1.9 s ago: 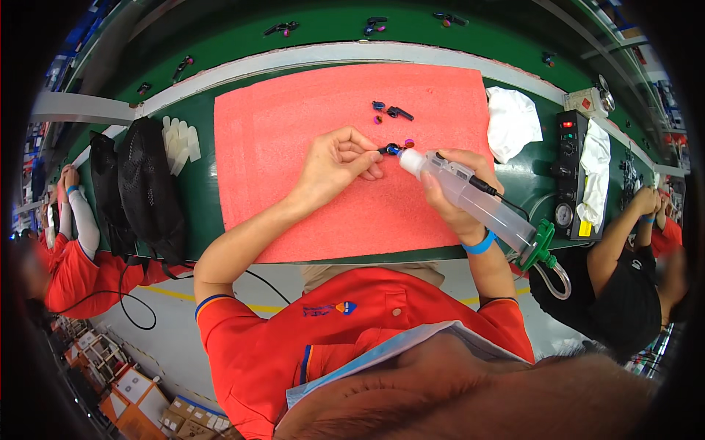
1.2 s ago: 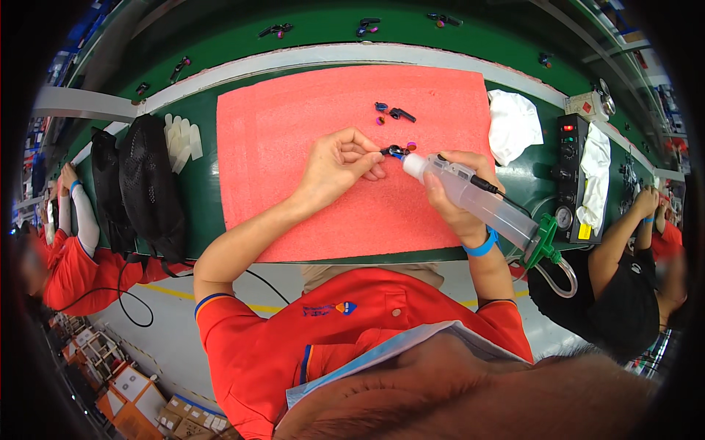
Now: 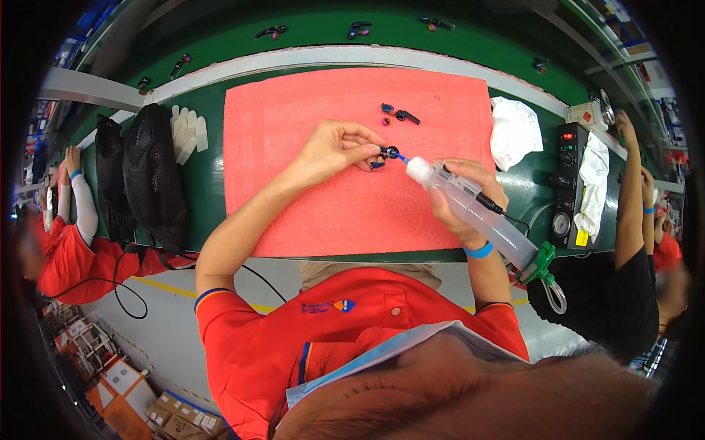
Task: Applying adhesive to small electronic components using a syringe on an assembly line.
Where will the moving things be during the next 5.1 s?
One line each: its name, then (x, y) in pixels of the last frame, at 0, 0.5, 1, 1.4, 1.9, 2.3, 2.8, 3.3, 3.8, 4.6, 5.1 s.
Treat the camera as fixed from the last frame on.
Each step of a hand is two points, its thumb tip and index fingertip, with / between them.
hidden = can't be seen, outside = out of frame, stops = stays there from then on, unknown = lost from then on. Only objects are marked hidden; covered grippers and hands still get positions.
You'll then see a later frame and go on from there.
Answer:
clear adhesive syringe with green cap: (474, 213) (468, 214) (470, 209) (528, 208) (571, 193) (560, 174) (569, 179) (566, 184) (586, 192) (516, 162) (491, 190)
black earbud assembly with pink battery: (388, 154) (389, 157) (389, 155) (384, 43) (348, 28) stops
black earbud assembly with pink battery: (359, 30) (359, 30) (359, 30) (359, 30) (359, 30) (359, 30) (359, 30) (359, 30) (359, 30) (357, 54) (393, 138)
white wiping cloth: (514, 131) (514, 131) (514, 131) (514, 131) (514, 131) (519, 135) (520, 135) (521, 148) (530, 134) stops
left hand: (376, 148)/(382, 143) (377, 151)/(383, 146) (375, 148)/(380, 143) (370, 40)/(372, 33) (457, 69)/(462, 67) (496, 109)/(503, 108) (506, 115)/(517, 117) (514, 127)/(524, 129) (463, 61)/(479, 56) (348, 51)/(341, 53) (384, 136)/(383, 136)
right hand: (431, 188)/(453, 166) (425, 187)/(444, 164) (427, 185)/(446, 162) (506, 179)/(534, 157) (556, 163)/(565, 157) (537, 143)/(546, 136) (556, 151)/(560, 142) (551, 164)/(559, 146) (587, 179)/(595, 163) (487, 132)/(496, 112) (450, 166)/(472, 142)

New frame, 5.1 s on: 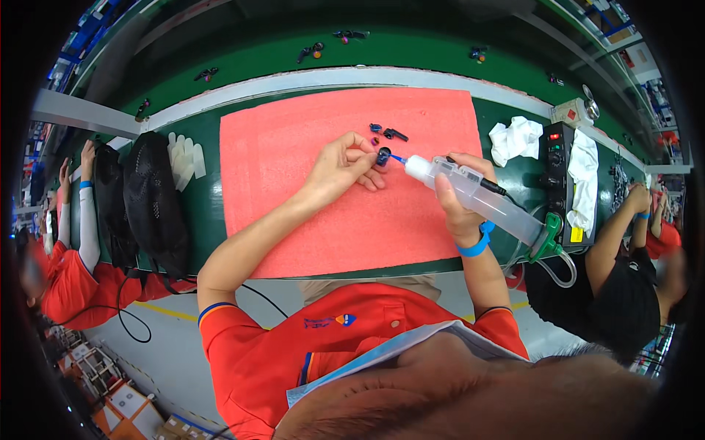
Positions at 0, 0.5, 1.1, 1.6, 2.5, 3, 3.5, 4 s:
clear adhesive syringe with green cap: (480, 198) (484, 203) (471, 201) (470, 200) (493, 194) (482, 210) (466, 209) (465, 211)
black earbud assembly with pink battery: (382, 156) (390, 165) (388, 163) (388, 165) (387, 163) (380, 168) stops
left hand: (375, 155)/(373, 154) (376, 166)/(377, 168) (375, 165)/(377, 165) (375, 167)/(379, 165) (374, 164)/(379, 162) (375, 163)/(384, 163) stops
right hand: (439, 179)/(458, 154) (452, 184)/(473, 157) (424, 180)/(440, 160) (420, 180)/(436, 160) (444, 176)/(459, 151) (435, 191)/(458, 165) (419, 189)/(437, 165) (418, 191)/(436, 167)

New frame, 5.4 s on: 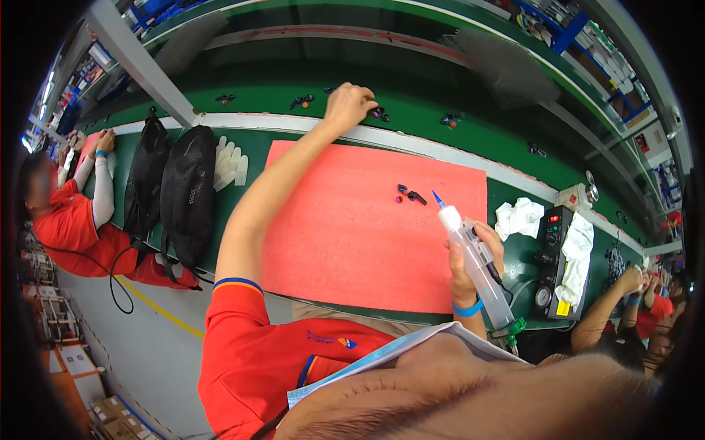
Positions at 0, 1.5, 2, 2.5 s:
black earbud assembly with pink battery: (329, 90) (407, 219) (406, 220) hidden
left hand: (372, 102)/(371, 97) (397, 217)/(397, 215) (397, 219)/(397, 217) unknown
right hand: (453, 246)/(478, 224) (430, 241)/(451, 227) stops

